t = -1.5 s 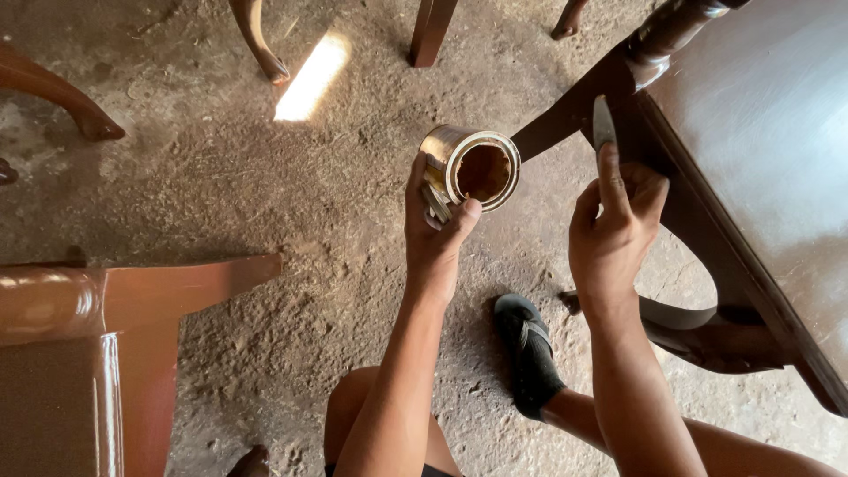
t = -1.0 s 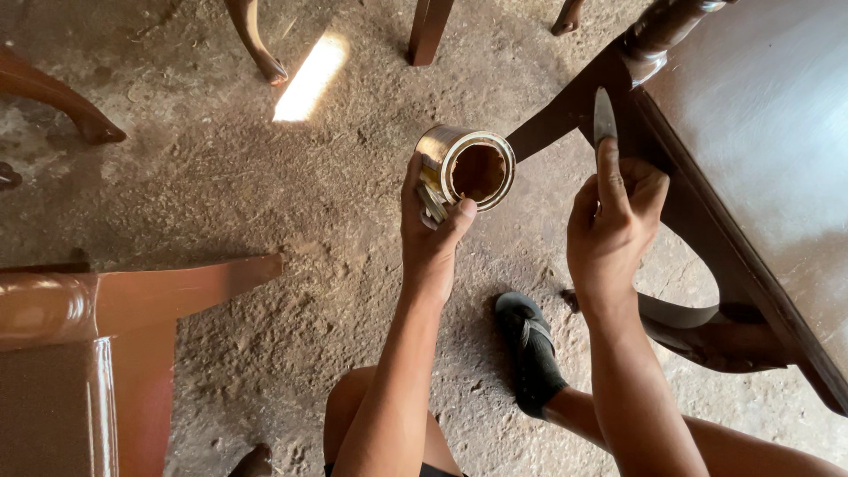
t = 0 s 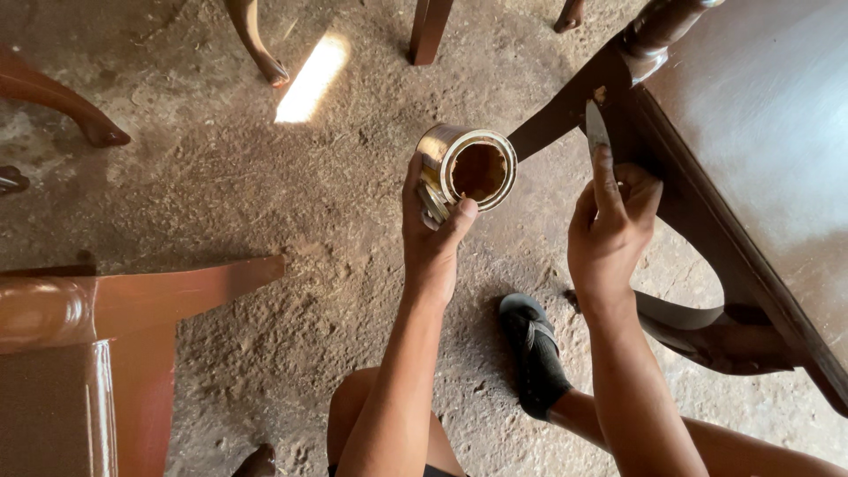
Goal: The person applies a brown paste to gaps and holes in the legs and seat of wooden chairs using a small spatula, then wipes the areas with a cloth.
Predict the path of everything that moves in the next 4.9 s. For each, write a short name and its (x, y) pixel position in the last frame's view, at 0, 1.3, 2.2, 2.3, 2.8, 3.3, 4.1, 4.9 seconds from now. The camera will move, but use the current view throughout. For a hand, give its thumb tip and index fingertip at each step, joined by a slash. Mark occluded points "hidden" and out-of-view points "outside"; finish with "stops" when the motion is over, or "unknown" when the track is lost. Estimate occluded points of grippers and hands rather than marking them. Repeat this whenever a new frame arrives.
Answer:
small yellow-labelled tin of brown wood filler with lid: (468, 167) (466, 167) (463, 170) (462, 168) (462, 167) (446, 166) (372, 260) (455, 321)
small knife-like spatula with dark handle: (599, 140) (595, 142) (596, 134) (605, 133) (583, 158) (570, 235) (667, 323) (664, 347)
left hand: (470, 204)/(421, 154) (470, 204)/(420, 155) (467, 203)/(417, 157) (465, 207)/(416, 155) (466, 202)/(413, 155) (446, 190)/(406, 166) (360, 279)/(355, 270) (440, 352)/(438, 311)
right hand: (602, 183)/(599, 144) (597, 187)/(597, 151) (598, 180)/(600, 144) (606, 181)/(609, 143) (593, 192)/(585, 165) (577, 265)/(581, 248) (675, 348)/(680, 316) (681, 382)/(680, 342)

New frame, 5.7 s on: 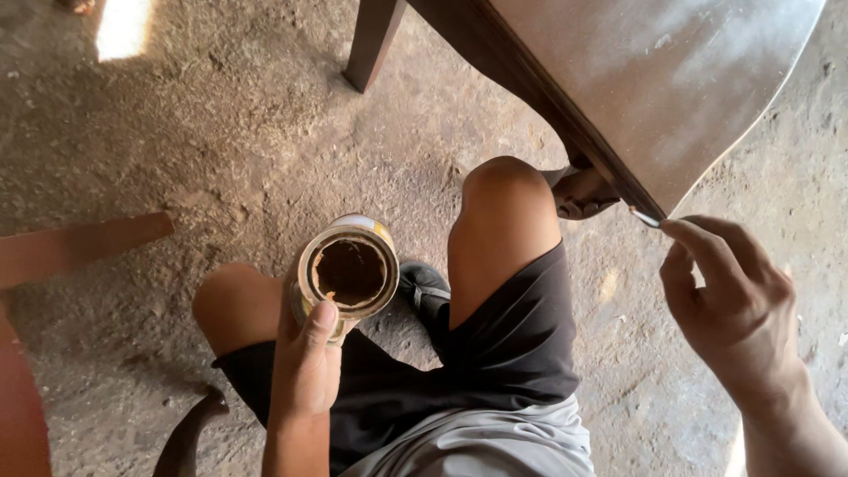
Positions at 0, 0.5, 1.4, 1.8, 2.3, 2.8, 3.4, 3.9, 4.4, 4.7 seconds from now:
small yellow-labelled tin of brown wood filler with lid: (348, 268) (356, 288) (203, 404) outside outside outside outside outside outside outside
small knife-like spatula with dark handle: (657, 224) (415, 242) (252, 324) (190, 366) (75, 402) (101, 446) (74, 469) outside (73, 476) (64, 476)
left hand: (326, 302)/(321, 244) (323, 328)/(325, 273) (288, 396)/(154, 377) (221, 468)/outside outside outside outside outside outside outside
right hand: (679, 241)/(676, 226) (419, 246)/(409, 232) (254, 321)/(243, 315) (201, 366)/(182, 361) (105, 402)/(55, 400) (115, 451)/(91, 448) (100, 474)/(66, 474) outside outside (95, 472)/outside

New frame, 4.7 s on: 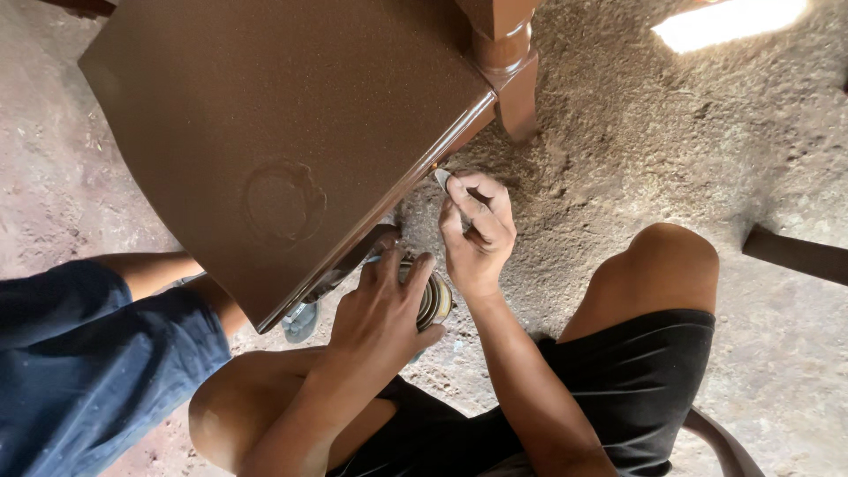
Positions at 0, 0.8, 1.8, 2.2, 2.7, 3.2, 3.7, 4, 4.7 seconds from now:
small yellow-labelled tin of brown wood filler with lid: (424, 298) (419, 283) (392, 281) stops
small knife-like spatula with dark handle: (448, 187) (451, 180) (452, 178) (450, 176) (449, 179) (457, 171) (449, 171) (448, 176) (458, 173)
left hand: (443, 336)/(427, 252) (441, 319)/(392, 235) (425, 307)/(359, 227) stops
right hand: (448, 202)/(449, 184) (456, 200)/(453, 180) (450, 199)/(449, 180) (451, 196)/(449, 176) (459, 199)/(451, 180) (460, 193)/(459, 172) (453, 190)/(451, 174) (454, 194)/(451, 178) (465, 196)/(461, 175)

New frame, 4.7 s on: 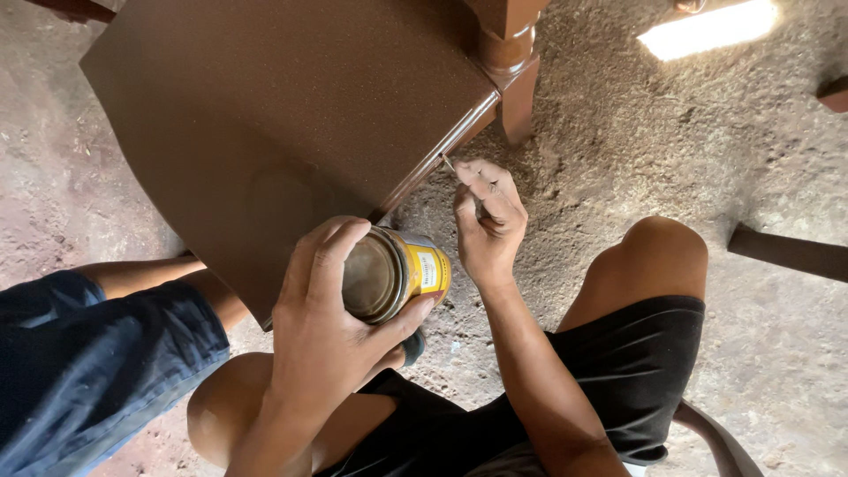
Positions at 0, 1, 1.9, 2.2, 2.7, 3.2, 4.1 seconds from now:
small yellow-labelled tin of brown wood filler with lid: (392, 273) (377, 280) (374, 282) (374, 279) (380, 279) (387, 275) (393, 277)
small knife-like spatula with dark handle: (453, 170) (493, 163) (450, 106) (464, 124) (429, 119) (424, 114) (441, 131)
left hand: (428, 300)/(361, 220) (415, 305)/(340, 231) (409, 313)/(355, 232) (410, 314)/(356, 233) (416, 314)/(363, 228) (421, 312)/(372, 226) (427, 311)/(379, 225)
right hand: (461, 193)/(457, 172) (497, 182)/(494, 158) (463, 135)/(444, 111) (480, 149)/(453, 132) (461, 148)/(431, 123) (453, 143)/(422, 111) (459, 179)/(445, 138)

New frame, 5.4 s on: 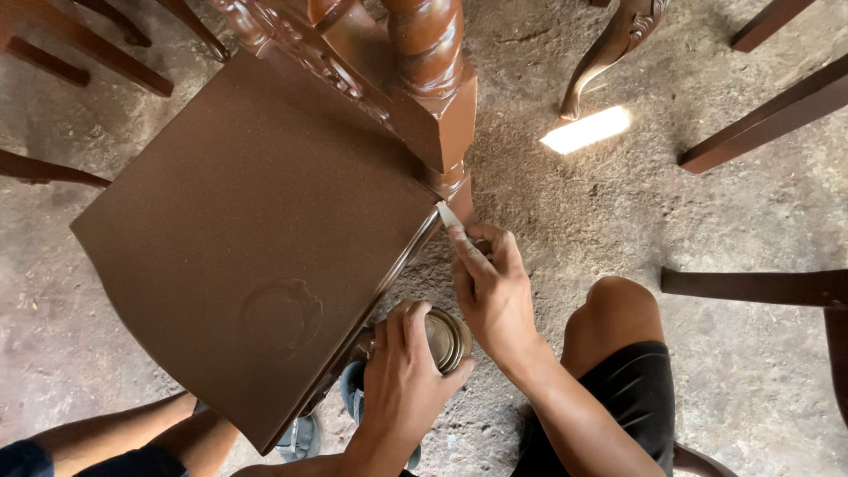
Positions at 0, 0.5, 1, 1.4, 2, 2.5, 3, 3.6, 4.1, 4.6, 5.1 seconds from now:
small knife-like spatula with dark handle: (453, 225) (452, 223) (461, 225) (461, 224) (455, 218) (460, 219) (455, 215) (452, 220) (453, 204) stops
right hand: (465, 256)/(449, 231) (458, 257)/(452, 227) (468, 260)/(461, 229) (469, 259)/(461, 228) (463, 252)/(453, 222) (472, 254)/(460, 225) (472, 252)/(459, 222) (475, 247)/(461, 222) (480, 236)/(459, 209) (479, 228)/(456, 208) (483, 238)/(468, 211)

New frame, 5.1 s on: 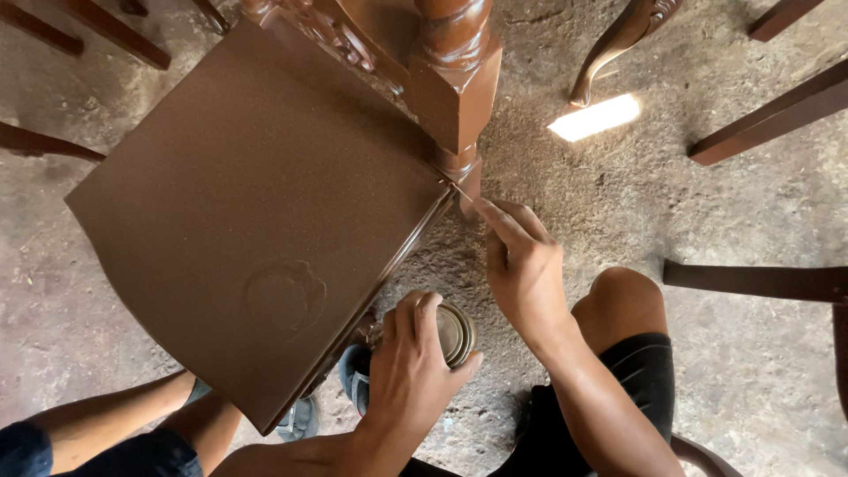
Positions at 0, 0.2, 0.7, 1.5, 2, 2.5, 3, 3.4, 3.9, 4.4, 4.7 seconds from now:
small knife-like spatula with dark handle: (469, 199) (464, 199) (464, 196) (487, 217) (487, 203) (485, 196) (482, 191) (484, 187) stops
right hand: (496, 232)/(481, 204) (489, 233)/(473, 204) (488, 215)/(466, 192) (494, 236)/(495, 218) (500, 219)/(492, 198) (495, 208)/(487, 189) (483, 202)/(479, 185) (489, 199)/(481, 184) stops

